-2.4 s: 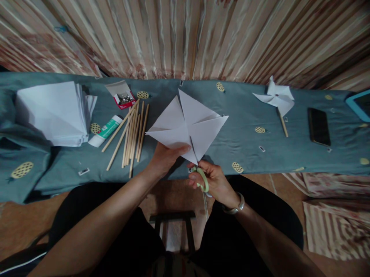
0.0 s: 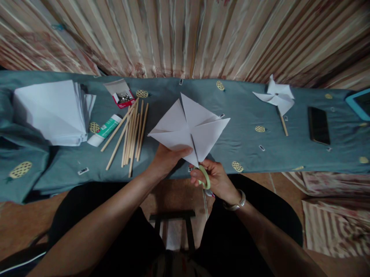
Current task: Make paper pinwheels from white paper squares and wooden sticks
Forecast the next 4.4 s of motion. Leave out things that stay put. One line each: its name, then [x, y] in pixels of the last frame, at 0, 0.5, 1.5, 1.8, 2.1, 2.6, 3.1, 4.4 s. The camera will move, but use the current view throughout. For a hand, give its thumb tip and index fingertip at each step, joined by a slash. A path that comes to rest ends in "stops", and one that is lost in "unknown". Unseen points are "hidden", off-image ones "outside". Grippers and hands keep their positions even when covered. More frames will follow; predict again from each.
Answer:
green-handled scissors: [199, 167] [200, 166] [199, 167] [200, 167] [200, 166] [200, 167] [199, 167] [235, 136]
left hand: [193, 150]/[186, 141] [193, 149]/[185, 140] [194, 149]/[186, 140] [194, 149]/[186, 142] [194, 150]/[186, 143] [193, 149]/[186, 143] [192, 149]/[185, 141] [186, 146]/[184, 141]
right hand: [188, 175]/[191, 172] [188, 173]/[190, 170] [187, 174]/[189, 169] [187, 174]/[190, 171] [187, 172]/[190, 171] [187, 172]/[188, 169] [186, 174]/[189, 170] [230, 139]/[239, 130]

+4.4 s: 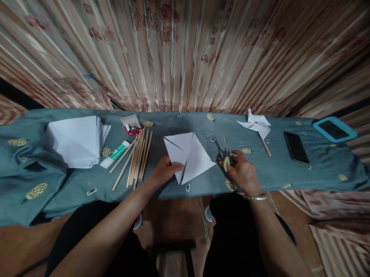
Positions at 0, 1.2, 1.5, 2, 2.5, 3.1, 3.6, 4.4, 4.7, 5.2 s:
green-handled scissors: [227, 158] [219, 153] [219, 152] [217, 149] stops
green and white glue stick: hidden [115, 154] [109, 148] [187, 178] [206, 161] [206, 155] [202, 151] [197, 153] stops
white glue stick cap: hidden hidden [98, 157] [171, 184] [160, 168] [156, 165] [154, 163] stops
left hand: [185, 167]/[183, 162] [114, 161]/[114, 155] [108, 155]/[107, 150] [181, 187]/[183, 177] [166, 170]/[167, 164] [159, 159]/[163, 150] [188, 173]/[191, 163] stops
right hand: [223, 160]/[230, 152] [218, 153]/[222, 145] [219, 149]/[222, 143] [185, 183]/[181, 174] [210, 154]/[201, 159] [209, 152]/[204, 153] [196, 151]/[198, 148] [191, 154]/[193, 151] [190, 156]/[191, 151] [189, 157]/[190, 151]

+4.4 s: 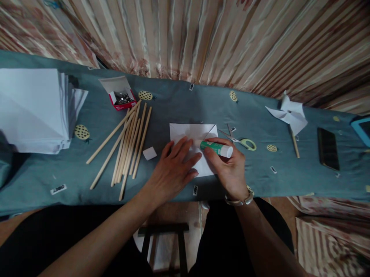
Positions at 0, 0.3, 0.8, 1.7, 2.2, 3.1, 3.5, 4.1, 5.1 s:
green and white glue stick: [216, 148] [212, 149] [212, 150] [212, 154] [214, 155] [216, 154] [216, 153] [213, 152] [237, 148]
right hand: [205, 148]/[208, 143] [203, 150]/[204, 143] [202, 151]/[203, 143] [201, 156]/[203, 147] [203, 157]/[204, 148] [205, 155]/[207, 147] [205, 154]/[207, 145] [203, 153]/[205, 144] [231, 145]/[230, 146]

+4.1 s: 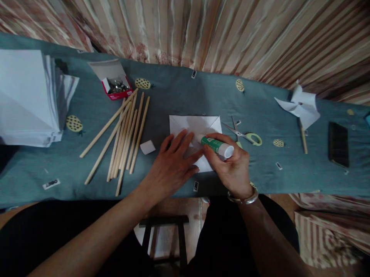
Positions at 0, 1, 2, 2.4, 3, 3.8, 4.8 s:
green and white glue stick: [216, 146] [242, 142] [206, 147] [199, 154] [198, 157] [128, 119] [85, 125]
white glue stick cap: [148, 147] [148, 147] [158, 141] [167, 150] [171, 155] [96, 131] [66, 139]
left hand: [196, 169]/[204, 151] [198, 171]/[203, 152] [170, 146]/[168, 133] [174, 156]/[173, 141] [174, 160]/[179, 147] [120, 135]/[116, 123] [194, 179]/[198, 169]
right hand: [205, 147]/[207, 138] [236, 139]/[235, 140] [220, 152]/[213, 144] [208, 159]/[204, 149] [202, 160]/[198, 152] [219, 156]/[204, 146] [224, 162]/[213, 154]

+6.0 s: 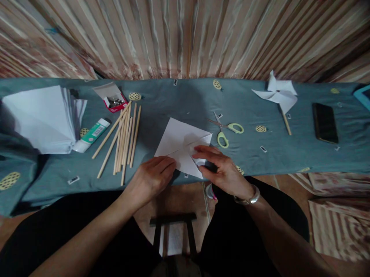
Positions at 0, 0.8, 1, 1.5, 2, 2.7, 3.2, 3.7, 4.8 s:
left hand: [172, 169]/[176, 167] [184, 168]/[186, 165] [180, 164]/[184, 162] [180, 167]/[187, 163] [181, 166]/[187, 162] [181, 165]/[187, 162] [181, 165]/[187, 162] [181, 165]/[187, 162] [180, 167]/[186, 156]
right hand: [201, 166]/[192, 158] [192, 166]/[188, 163] [191, 164]/[190, 164] [191, 159]/[190, 161] [191, 158]/[189, 159] [193, 157]/[186, 154] [191, 158]/[184, 153] [191, 156]/[182, 151] [204, 135]/[201, 124]

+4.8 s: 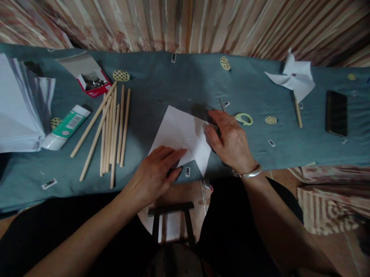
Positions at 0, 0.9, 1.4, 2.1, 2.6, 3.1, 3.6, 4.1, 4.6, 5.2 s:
white paper square with diagonal cuts: [183, 140] [178, 140] [179, 142] [183, 150] stops
left hand: [180, 166]/[187, 153] [187, 174]/[188, 168] [176, 174]/[180, 173] [176, 180]/[182, 173] [176, 178]/[188, 167] [174, 173]/[185, 167] stops
right hand: [208, 128]/[205, 113] [214, 137]/[208, 126] [223, 141]/[207, 130] [197, 172]/[189, 173] [190, 163]/[190, 159] [192, 164]/[187, 160] [192, 165]/[186, 162] [192, 165]/[183, 162] [191, 162]/[182, 157] [193, 162]/[180, 154]

